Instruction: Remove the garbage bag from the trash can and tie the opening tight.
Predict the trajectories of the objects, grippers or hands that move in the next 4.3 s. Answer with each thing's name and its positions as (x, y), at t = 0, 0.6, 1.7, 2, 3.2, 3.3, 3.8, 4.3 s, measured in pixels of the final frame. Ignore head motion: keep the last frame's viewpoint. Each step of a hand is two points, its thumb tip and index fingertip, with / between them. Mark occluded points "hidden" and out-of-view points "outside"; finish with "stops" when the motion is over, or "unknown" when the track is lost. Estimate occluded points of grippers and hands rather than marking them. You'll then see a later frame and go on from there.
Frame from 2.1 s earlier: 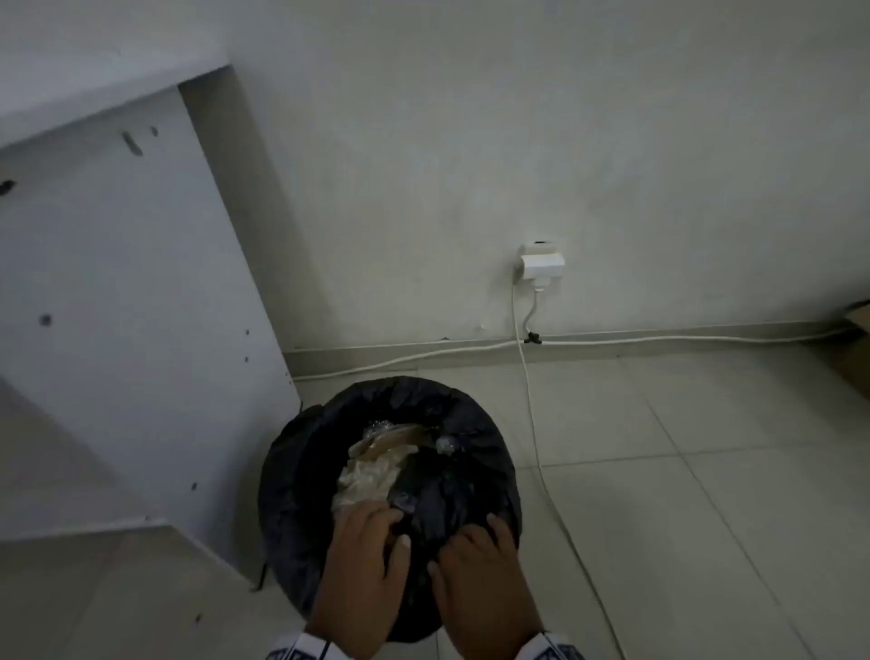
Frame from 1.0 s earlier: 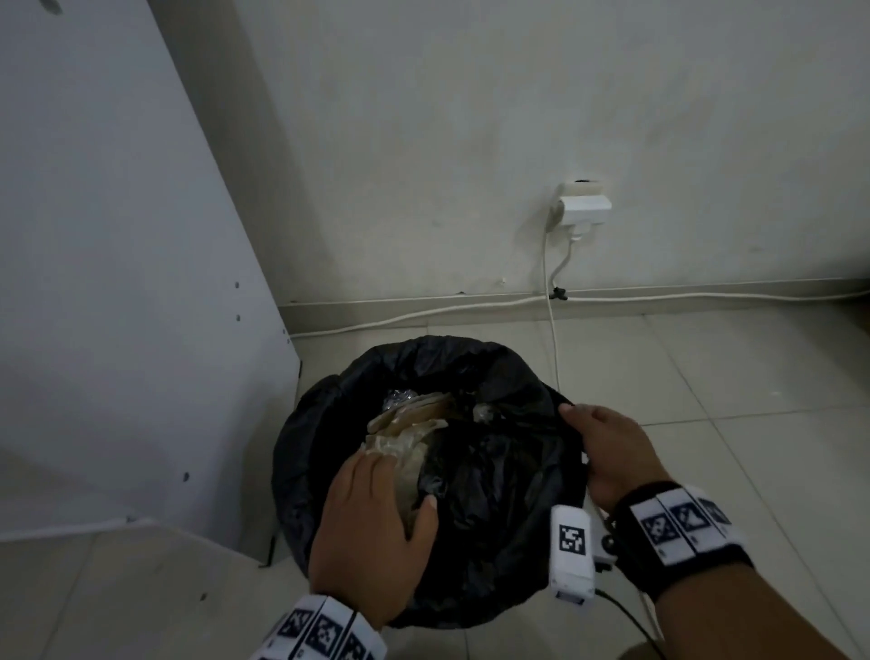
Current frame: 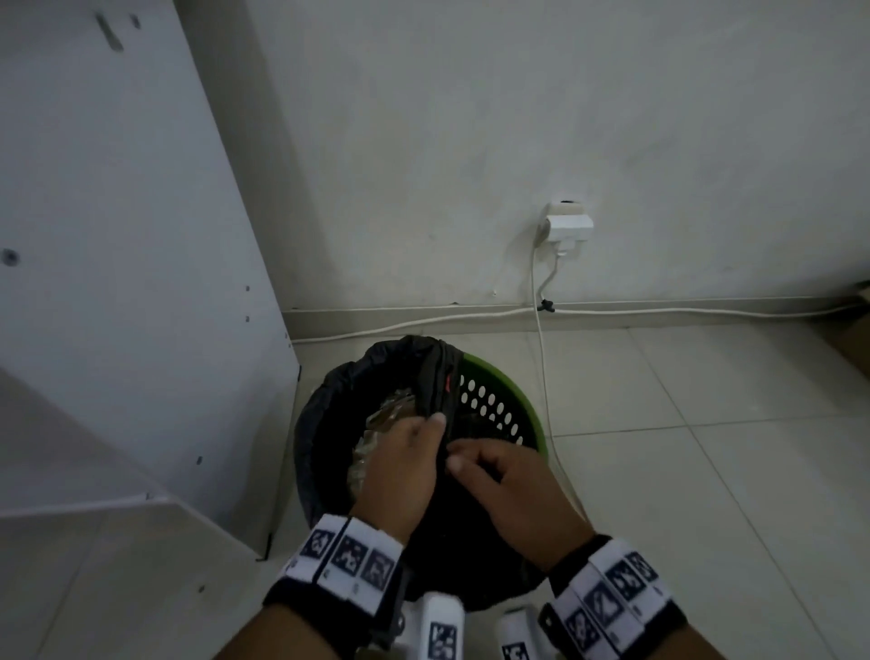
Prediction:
black garbage bag with red drawstring: (415, 469) (423, 473) (433, 503) (437, 501) (427, 487) (426, 487) (423, 488) (426, 479)
left hand: (440, 415)/(451, 430) (399, 434)/(404, 422) (379, 409)/(365, 442) (402, 387)/(413, 384) (371, 320)/(373, 321) (367, 359)/(377, 361) (321, 319)/(328, 320) (307, 326)/(320, 369)
right hand: (455, 461)/(448, 472) (440, 373)/(433, 374) (518, 378)/(497, 375) (436, 410)/(433, 347) (409, 312)/(408, 325) (420, 288)/(416, 300) (365, 295)/(373, 309) (326, 350)/(365, 329)

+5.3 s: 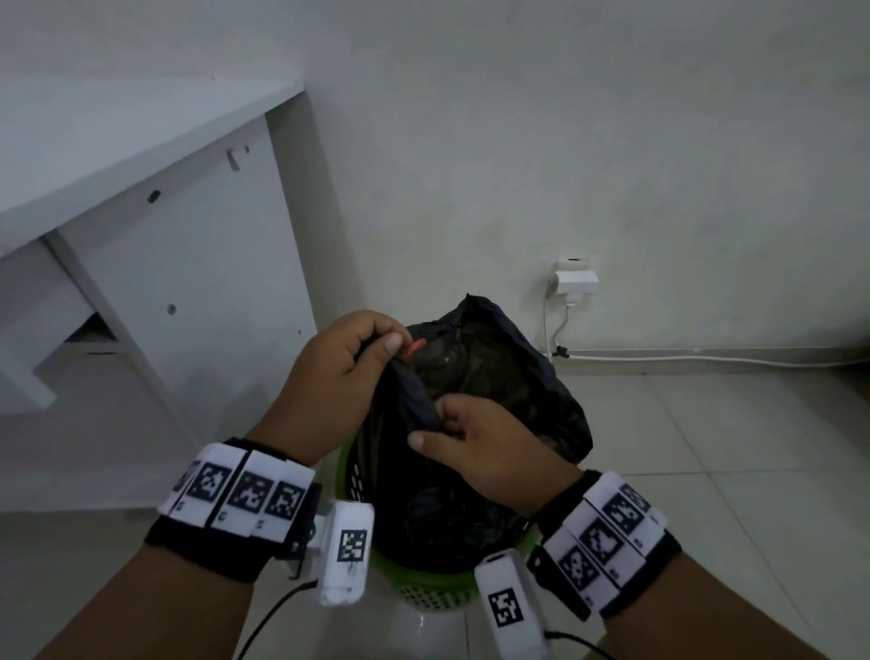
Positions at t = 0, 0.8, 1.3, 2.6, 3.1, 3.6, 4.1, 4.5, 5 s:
black garbage bag with red drawstring: (462, 442) (458, 449) (437, 446) (461, 491) (469, 487) (469, 493) (469, 493) (481, 483) (490, 495)
left hand: (393, 336)/(408, 347) (392, 317)/(407, 333) (369, 256)/(390, 266) (340, 441)/(323, 469) (427, 441)/(426, 465) (401, 483)/(381, 510) (386, 473)/(377, 503) (398, 448)/(396, 442) (506, 427)/(521, 441)
right hand: (410, 435)/(429, 444) (469, 368)/(482, 380) (415, 331)/(443, 300) (450, 444)/(448, 450) (423, 461)/(423, 459) (411, 495)/(415, 491) (539, 451)/(571, 430) (534, 419)/(534, 413) (523, 434)/(527, 396)

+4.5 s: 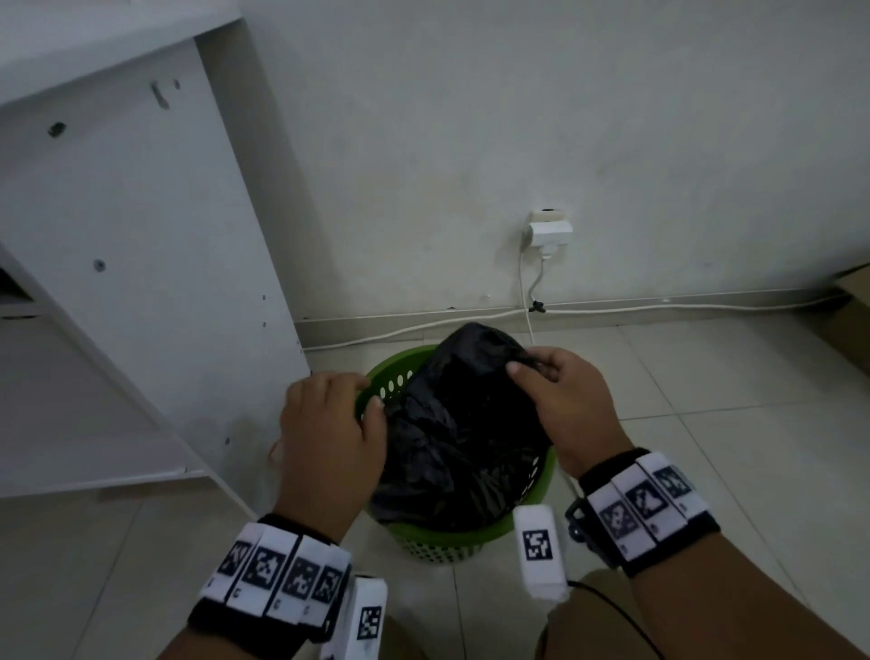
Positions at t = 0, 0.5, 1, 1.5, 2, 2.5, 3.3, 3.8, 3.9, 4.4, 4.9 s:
black garbage bag with red drawstring: (459, 433) (468, 443) (490, 429) (492, 423) (470, 456) (452, 446) (447, 449) (454, 450) (454, 445) (445, 443) (436, 436)
left hand: (372, 404)/(369, 399) (481, 374)/(497, 388) (472, 362)/(428, 330) (528, 302)/(534, 313) (479, 390)/(485, 416) (413, 443)/(402, 450) (442, 416)/(438, 421) (444, 435)/(437, 425) (449, 438)/(457, 402) (412, 427)/(409, 449) (400, 384)/(415, 410)
right hand: (510, 366)/(510, 360) (499, 380)/(502, 340) (515, 345)/(504, 341) (547, 220)/(534, 231) (528, 305)/(521, 326) (513, 414)/(520, 420) (452, 409)/(449, 420) (465, 423)/(465, 434) (473, 416)/(472, 424) (487, 394)/(484, 411) (420, 446)/(422, 453)

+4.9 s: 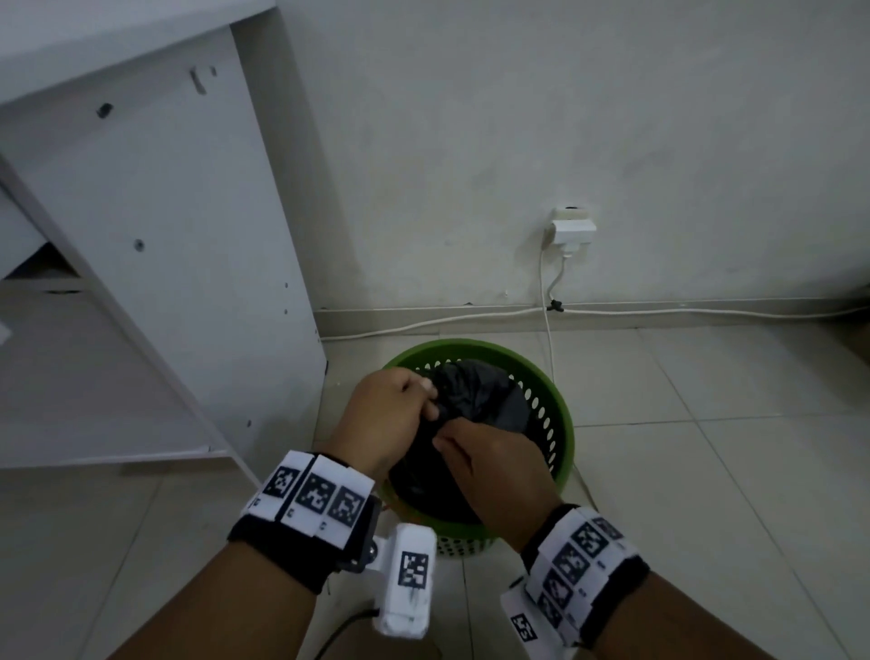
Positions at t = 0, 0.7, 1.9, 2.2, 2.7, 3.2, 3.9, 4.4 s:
black garbage bag with red drawstring: (455, 429) (464, 461) (440, 451) (435, 450) (437, 449) (451, 443) (463, 435) (461, 443)
left hand: (421, 375)/(435, 401) (464, 421)/(469, 434) (423, 385)/(434, 406) (426, 388)/(435, 404) (438, 383)/(446, 404) (417, 367)/(418, 393) (422, 361)/(428, 388) (449, 360)/(466, 378)
right hand: (440, 438)/(441, 445) (470, 371)/(472, 396) (441, 393)/(453, 371) (436, 406)/(441, 390) (453, 424)/(460, 421) (479, 413)/(498, 405) (496, 413)/(580, 417) (455, 382)/(451, 360)

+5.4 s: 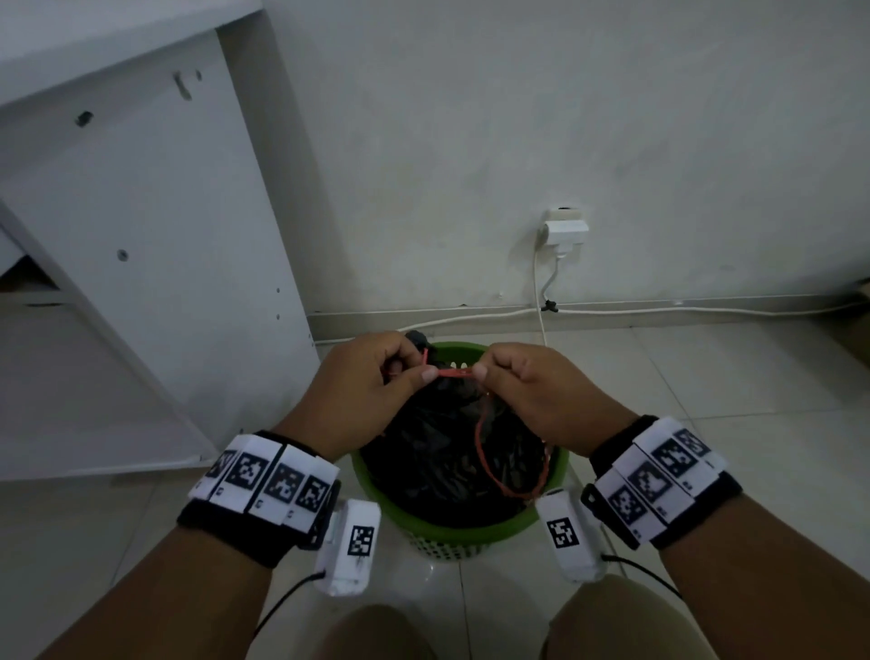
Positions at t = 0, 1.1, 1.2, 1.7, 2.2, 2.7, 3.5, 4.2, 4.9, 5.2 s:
black garbage bag with red drawstring: (451, 442) (448, 431) (442, 432) (427, 439) (437, 463) (448, 454) (448, 456) (443, 462) stops
left hand: (431, 371)/(418, 377) (395, 384)/(388, 399) (396, 387)/(391, 397) (398, 384)/(405, 377) (420, 399)/(437, 410) (435, 393)/(461, 415) (435, 411)/(431, 397) (427, 407)/(430, 423) (421, 417)/(417, 432) (430, 440)/(434, 436)
right hand: (475, 365)/(483, 390) (496, 326)/(495, 325) (478, 332)/(474, 330) (391, 458)/(410, 388) (449, 428)/(432, 416) (441, 445)/(460, 386) (446, 397)/(428, 417) (441, 422)/(443, 416) (446, 454)/(437, 408) (448, 439)/(441, 439)

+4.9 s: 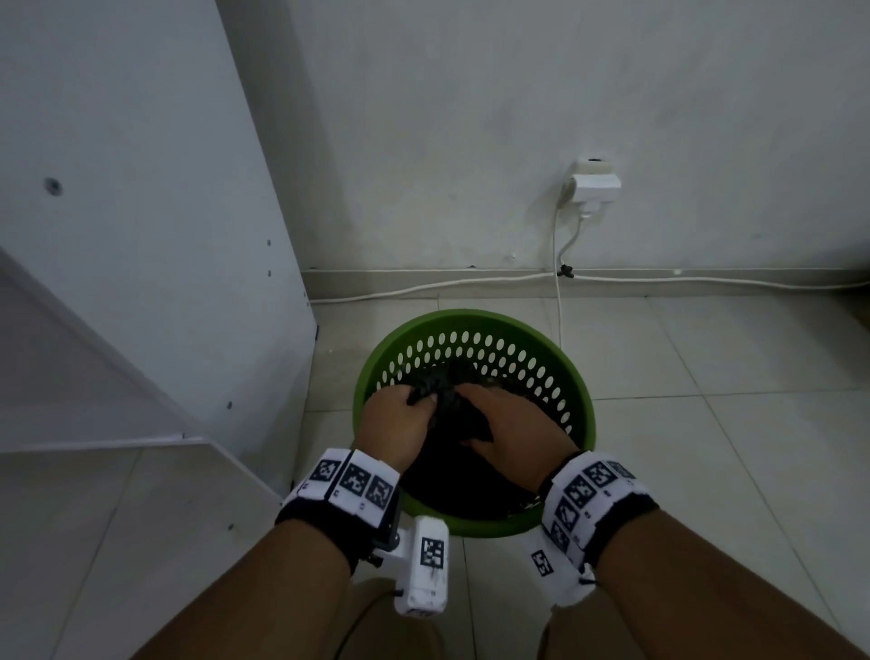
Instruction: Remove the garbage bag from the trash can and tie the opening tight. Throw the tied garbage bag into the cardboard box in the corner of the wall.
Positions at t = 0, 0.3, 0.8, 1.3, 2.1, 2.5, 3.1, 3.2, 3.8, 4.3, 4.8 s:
black garbage bag with red drawstring: (455, 446) (457, 445) (448, 440) (433, 443) (466, 434) (500, 359) hidden hidden hidden hidden hidden
left hand: (435, 394)/(429, 410) (444, 421)/(448, 415) (441, 399)/(440, 390) (445, 509)/(377, 417) (456, 537)/(351, 415) (472, 553)/(347, 467) unknown
right hand: (462, 436)/(452, 384) (464, 419)/(455, 418) (420, 435)/(425, 394) (437, 422)/(440, 416) (490, 366)/(491, 365) (553, 259)/(551, 253) unknown

